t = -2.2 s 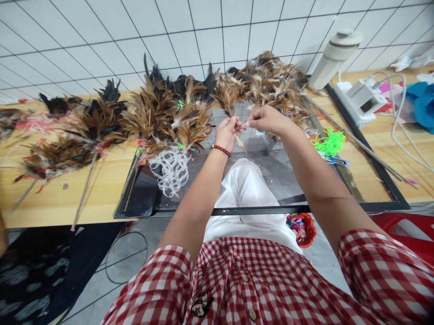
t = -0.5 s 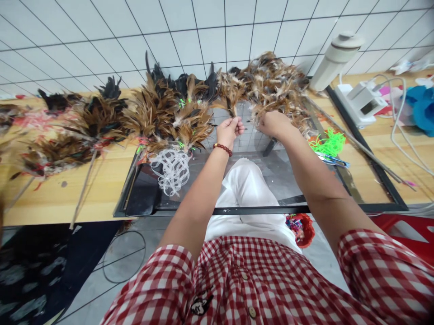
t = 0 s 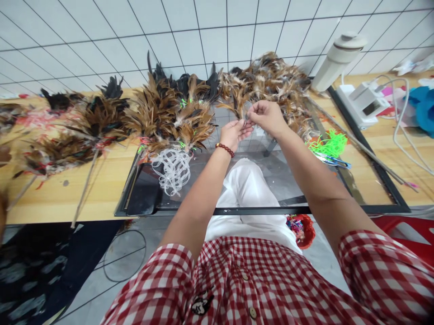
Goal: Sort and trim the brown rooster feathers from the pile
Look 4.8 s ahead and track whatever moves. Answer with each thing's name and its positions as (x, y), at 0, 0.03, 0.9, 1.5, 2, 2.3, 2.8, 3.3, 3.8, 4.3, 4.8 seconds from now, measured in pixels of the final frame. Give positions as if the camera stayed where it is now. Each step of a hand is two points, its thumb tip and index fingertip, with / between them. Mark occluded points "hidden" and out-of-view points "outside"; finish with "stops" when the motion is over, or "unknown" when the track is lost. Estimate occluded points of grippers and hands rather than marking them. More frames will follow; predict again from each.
bunch of brown rooster feathers: (237, 103) (238, 103) (233, 101) (235, 102) (236, 101) (235, 103) (238, 104) (224, 100) (235, 103) (241, 106) (232, 100)
left hand: (247, 115)/(247, 122) (247, 115)/(247, 122) (239, 119)/(241, 122) (243, 118)/(244, 122) (242, 118)/(243, 121) (242, 119)/(243, 122) (246, 121)/(247, 124) (234, 115)/(235, 118) (245, 117)/(245, 122) (248, 121)/(248, 124) (241, 116)/(242, 118)
right hand: (247, 113)/(246, 115) (248, 113)/(245, 114) (265, 128)/(265, 128) (252, 116)/(257, 115) (250, 122)/(247, 121) (244, 115)/(250, 116) (247, 117)/(245, 119) (250, 135)/(254, 134) (242, 117)/(253, 116) (242, 120)/(248, 116) (255, 122)/(256, 117)

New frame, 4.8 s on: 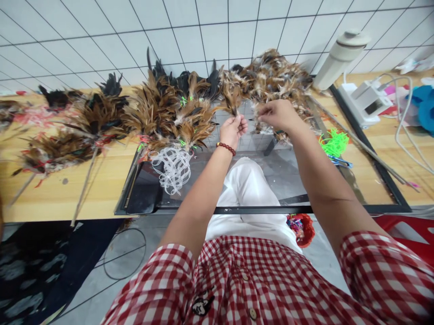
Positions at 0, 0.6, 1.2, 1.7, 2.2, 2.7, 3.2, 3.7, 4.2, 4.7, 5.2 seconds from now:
bunch of brown rooster feathers: (232, 98) (233, 100) (238, 100) (232, 100) (237, 102) (225, 98) (238, 102) (245, 106) (233, 102) (232, 102) (243, 106)
left hand: (241, 114)/(243, 117) (243, 115)/(244, 118) (245, 118)/(246, 121) (240, 115)/(241, 118) (245, 116)/(246, 120) (234, 110)/(236, 114) (241, 118)/(243, 122) (246, 124)/(247, 129) (238, 119)/(241, 121) (239, 118)/(241, 121) (243, 123)/(245, 127)
right hand: (256, 121)/(257, 116) (247, 116)/(257, 117) (262, 113)/(256, 113) (260, 118)/(260, 120) (245, 113)/(251, 119) (247, 134)/(249, 132) (252, 123)/(248, 124) (250, 122)/(247, 123) (265, 116)/(258, 114) (253, 118)/(249, 120) (252, 121)/(250, 122)

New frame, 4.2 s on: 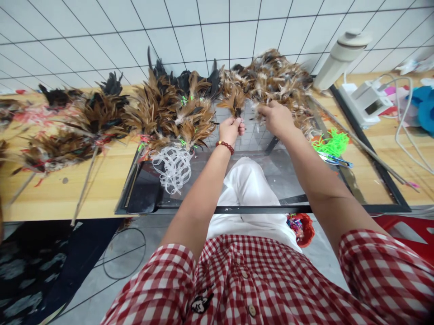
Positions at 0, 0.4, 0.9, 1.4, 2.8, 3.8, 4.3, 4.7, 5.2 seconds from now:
bunch of brown rooster feathers: (235, 101) (233, 102) (244, 106) (229, 99) (261, 112) (247, 106) (229, 99) (231, 99) (248, 104)
left hand: (239, 118)/(242, 121) (240, 118)/(242, 121) (244, 123)/(246, 127) (236, 115)/(238, 119) (260, 132)/(258, 136) (251, 122)/(252, 125) (240, 112)/(242, 116) (236, 115)/(240, 117) (250, 124)/(250, 128)
right hand: (266, 116)/(259, 114) (253, 118)/(250, 120) (253, 121)/(251, 121) unknown

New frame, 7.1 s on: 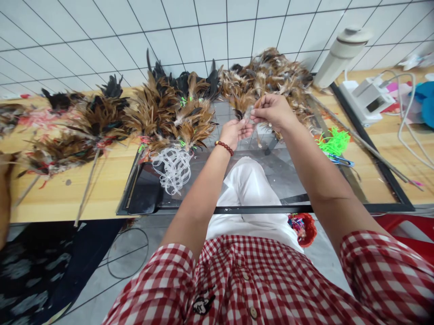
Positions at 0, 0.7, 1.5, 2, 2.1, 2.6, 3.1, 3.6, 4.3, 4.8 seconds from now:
bunch of brown rooster feathers: (240, 104) (229, 100) (234, 100) (237, 100) (236, 101) (237, 103) (231, 101) (226, 98) (224, 102) (241, 102)
left hand: (248, 118)/(246, 123) (239, 114)/(240, 117) (241, 117)/(243, 119) (244, 118)/(246, 121) (243, 118)/(246, 120) (247, 116)/(247, 120) (241, 115)/(242, 117) (237, 115)/(240, 116) (235, 114)/(236, 116) (248, 118)/(249, 121)
right hand: (244, 113)/(251, 109) (258, 122)/(255, 123) (264, 104)/(265, 107) (248, 112)/(255, 113) (247, 112)/(254, 112) (244, 114)/(248, 113) (242, 130)/(247, 123) (278, 107)/(283, 110) (270, 144)/(273, 149) (254, 135)/(259, 129)

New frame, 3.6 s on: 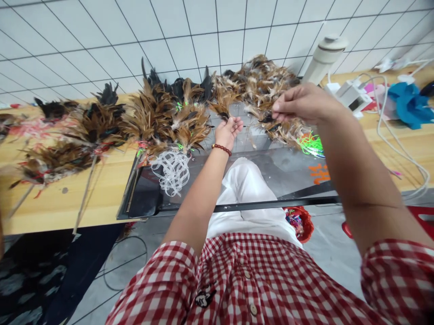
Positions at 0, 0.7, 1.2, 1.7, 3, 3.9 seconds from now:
bunch of brown rooster feathers: (221, 103) (219, 107) (235, 106) (249, 111) (238, 109) (225, 104)
left hand: (232, 118)/(235, 119) (230, 117)/(231, 119) (242, 121)/(243, 124) (253, 129)/(251, 132) (244, 120)/(244, 125) (234, 115)/(235, 119)
right hand: (269, 110)/(274, 112) (264, 144)/(266, 149) (248, 136)/(253, 130) (242, 125)/(246, 124) (252, 122)/(246, 125) (251, 116)/(247, 117)

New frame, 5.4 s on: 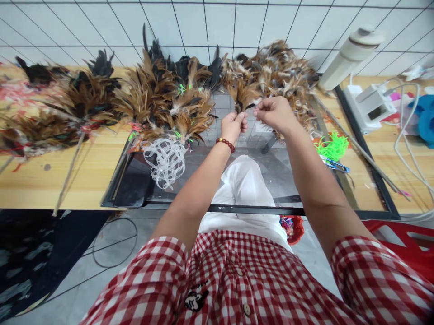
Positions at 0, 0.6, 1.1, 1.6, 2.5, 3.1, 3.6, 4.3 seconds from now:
bunch of brown rooster feathers: (241, 94) (252, 100) (253, 98) (255, 100) (241, 99) (255, 105) (251, 110) (247, 120)
left hand: (245, 111)/(245, 116) (246, 119)/(250, 123) (256, 114)/(253, 120) (259, 118)/(259, 123) (248, 109)/(250, 115) (245, 121)/(244, 127) (249, 102)/(248, 108) (244, 108)/(245, 115)
right hand: (248, 113)/(252, 115) (252, 119)/(254, 120) (251, 112)/(253, 119) (246, 113)/(257, 118) (246, 123)/(242, 94) (247, 120)/(240, 125) (237, 109)/(249, 116) (245, 115)/(248, 104)

